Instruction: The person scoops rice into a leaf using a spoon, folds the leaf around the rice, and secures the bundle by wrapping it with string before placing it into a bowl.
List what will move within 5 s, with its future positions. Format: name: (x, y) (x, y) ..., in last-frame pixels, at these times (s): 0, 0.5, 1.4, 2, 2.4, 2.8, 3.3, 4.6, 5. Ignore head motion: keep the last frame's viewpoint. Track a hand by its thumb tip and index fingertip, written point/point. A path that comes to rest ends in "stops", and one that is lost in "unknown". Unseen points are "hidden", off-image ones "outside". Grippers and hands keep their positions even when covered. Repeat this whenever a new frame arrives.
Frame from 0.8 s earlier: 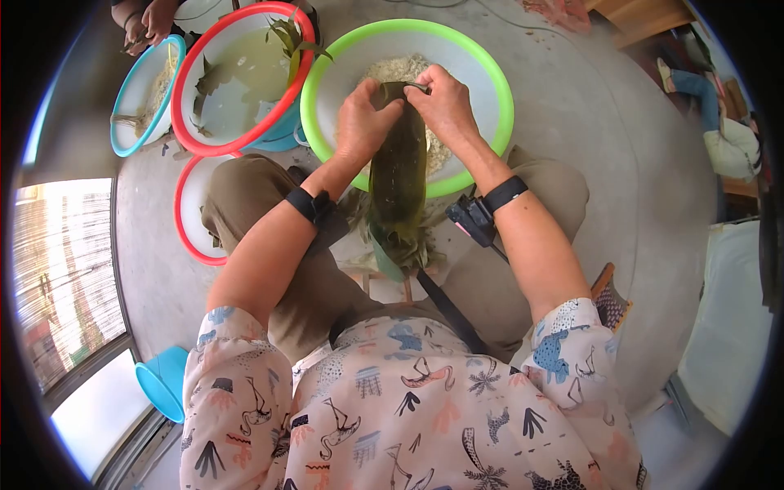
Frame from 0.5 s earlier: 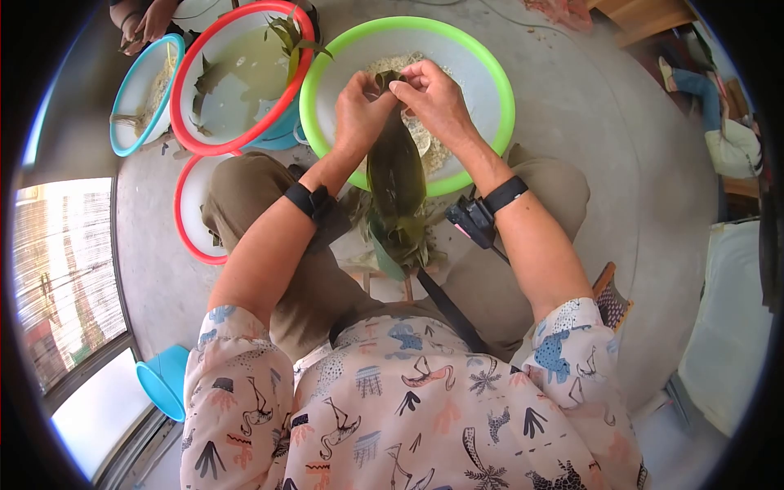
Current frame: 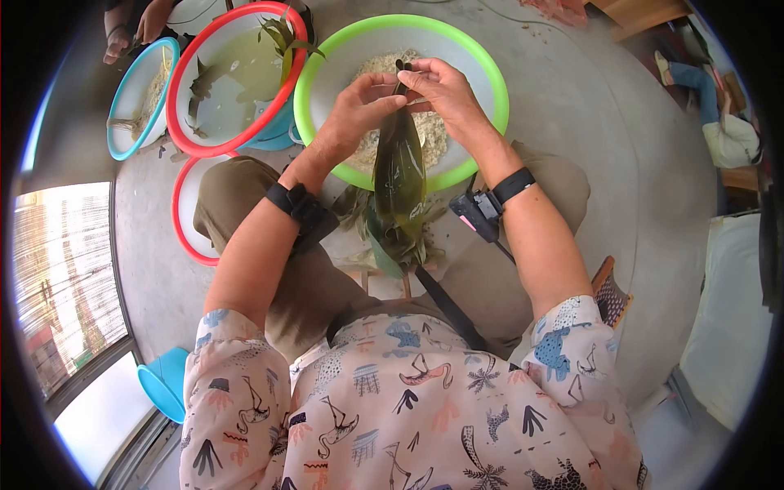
long green bamboo leaf: (399, 159) (397, 160) (397, 159) (402, 149) (396, 138) (389, 125) (376, 140) (310, 148) (304, 145)
white spoon: (416, 139) (416, 139) (416, 139) (416, 139) (416, 139) (416, 139) (416, 139) (373, 106) (334, 117)
left hand: (398, 98)/(392, 82) (392, 105)/(394, 84) (385, 99)/(388, 87) (387, 79)/(413, 90) (368, 74)/(396, 77) (353, 79)/(382, 74) (358, 73)/(385, 77) (278, 84)/(307, 82) (274, 84)/(301, 78)
right hand: (405, 73)/(408, 68) (403, 73)/(404, 71) (411, 99)/(409, 82) (413, 90)/(418, 65) (395, 110)/(406, 69) (390, 105)/(400, 94) (380, 106)/(386, 112) (388, 109)/(393, 108) (357, 111)/(356, 110)

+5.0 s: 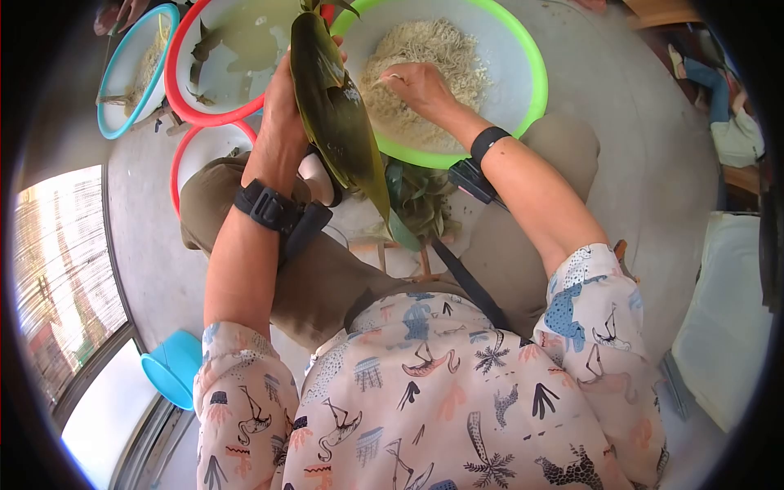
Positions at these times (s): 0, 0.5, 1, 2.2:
long green bamboo leaf: (334, 110) (341, 105) (386, 98) (364, 107)
white spoon: (383, 81) (408, 98) (443, 37) (472, 90)
left hand: (303, 42)/(333, 37) (312, 38)/(341, 37) (358, 35)/(380, 35) (339, 36)/(375, 36)
right hand: (389, 77)/(386, 76) (417, 83)/(411, 90) (481, 27)/(463, 33) (472, 95)/(476, 101)

